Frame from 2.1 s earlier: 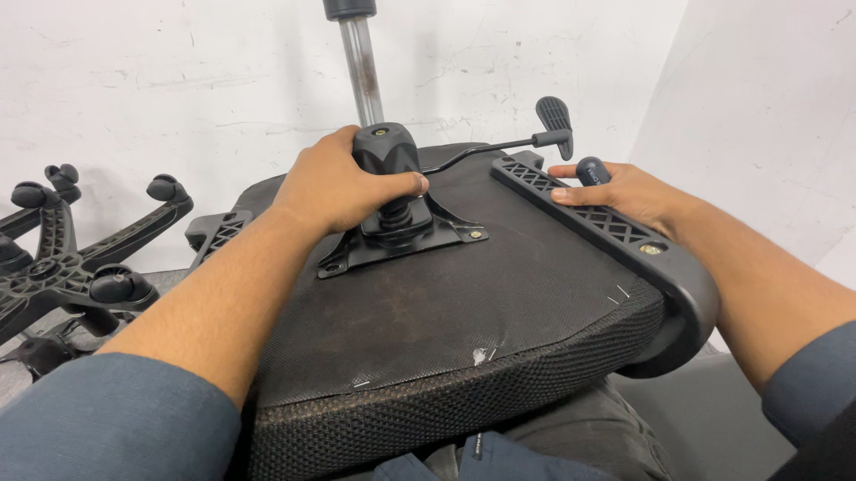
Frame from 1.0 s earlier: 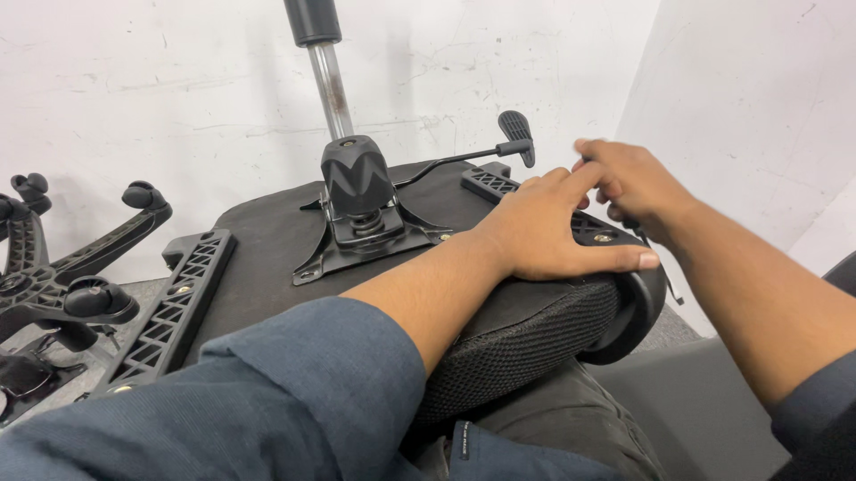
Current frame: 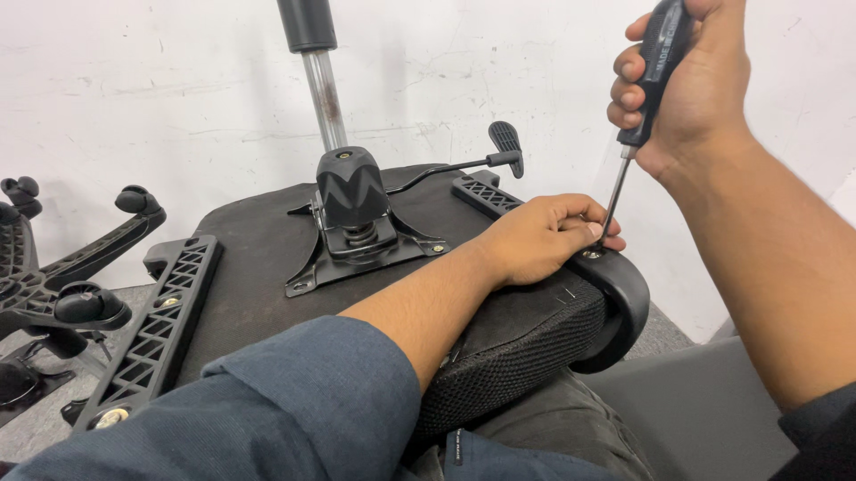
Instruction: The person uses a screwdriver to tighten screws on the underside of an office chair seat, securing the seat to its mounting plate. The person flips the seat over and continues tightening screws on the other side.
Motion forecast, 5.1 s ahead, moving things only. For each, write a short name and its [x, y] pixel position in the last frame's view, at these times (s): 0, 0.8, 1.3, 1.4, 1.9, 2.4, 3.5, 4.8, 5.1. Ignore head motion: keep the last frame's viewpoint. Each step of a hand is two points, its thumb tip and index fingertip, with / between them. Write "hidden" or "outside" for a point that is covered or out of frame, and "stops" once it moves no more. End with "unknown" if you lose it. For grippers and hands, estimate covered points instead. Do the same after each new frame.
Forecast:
black-handled screwdriver: [638, 123] [621, 132] [614, 133] [612, 137] [606, 140] stops
left hand: [598, 229]/[615, 232] [600, 233]/[615, 242] [599, 232]/[621, 231] [595, 228]/[617, 220] [586, 217]/[607, 214] [593, 229]/[606, 224] [592, 225]/[604, 222] [598, 229]/[599, 233] [597, 230]/[597, 233]
right hand: outside/[648, 37] [625, 13]/[630, 39] [638, 1]/[601, 44] [624, 10]/[597, 42] [612, 36]/[606, 22] [617, 41]/[608, 21] [608, 37]/[605, 24] [620, 38]/[612, 29] [633, 25]/[599, 27]

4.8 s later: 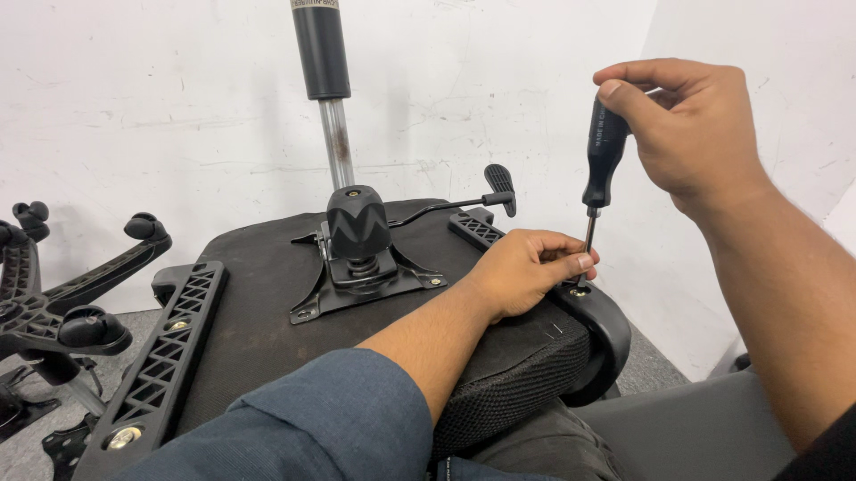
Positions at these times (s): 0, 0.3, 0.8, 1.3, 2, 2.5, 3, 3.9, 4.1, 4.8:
right hand: [607, 92]/[600, 84] [618, 83]/[588, 83] [619, 89]/[591, 85] [599, 92]/[592, 83] [597, 86]/[594, 80] [600, 84]/[586, 85] [609, 86]/[576, 82] [609, 74]/[601, 87] [612, 81]/[605, 73] [596, 86]/[595, 86]

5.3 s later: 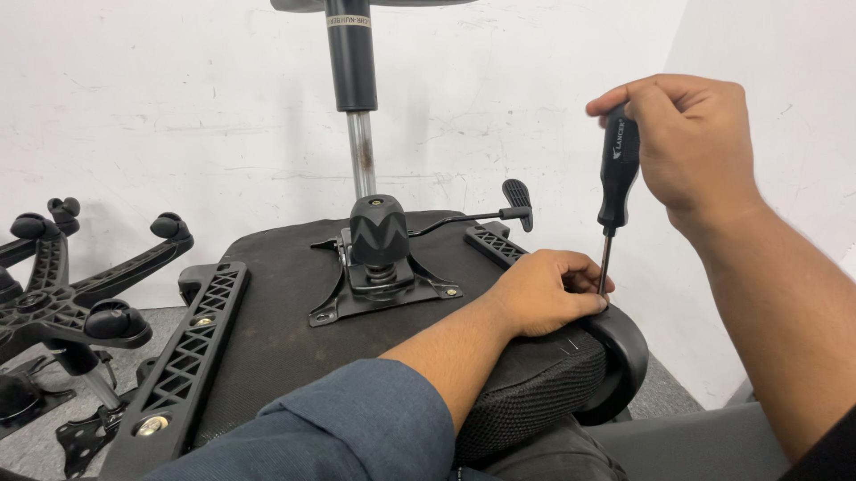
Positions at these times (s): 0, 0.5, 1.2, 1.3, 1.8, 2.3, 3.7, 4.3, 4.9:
left hand: [600, 304]/[605, 292] [603, 306]/[602, 293] [595, 285]/[614, 269] [596, 286]/[615, 273] [603, 290]/[607, 285] [608, 291]/[612, 281] [608, 290]/[607, 287] [615, 292]/[606, 291] [609, 288]/[611, 287]
right hand: [633, 92]/[598, 110] [636, 103]/[612, 99] [627, 93]/[619, 93] [636, 94]/[618, 93] [629, 92]/[625, 96] [635, 92]/[619, 98] [659, 94]/[621, 98] [640, 95]/[613, 94] [626, 97]/[607, 97]

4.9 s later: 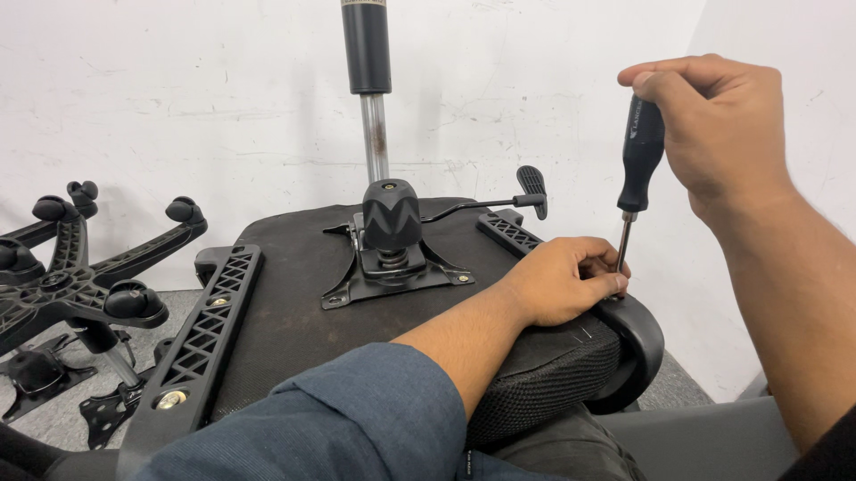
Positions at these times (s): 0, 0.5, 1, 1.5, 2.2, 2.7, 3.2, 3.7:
right hand: [646, 85]/[626, 85] [674, 79]/[633, 90] [671, 79]/[641, 76] [656, 77]/[640, 75] [656, 74]/[641, 80] [680, 73]/[635, 81] [649, 71]/[632, 72] [660, 77]/[637, 76]

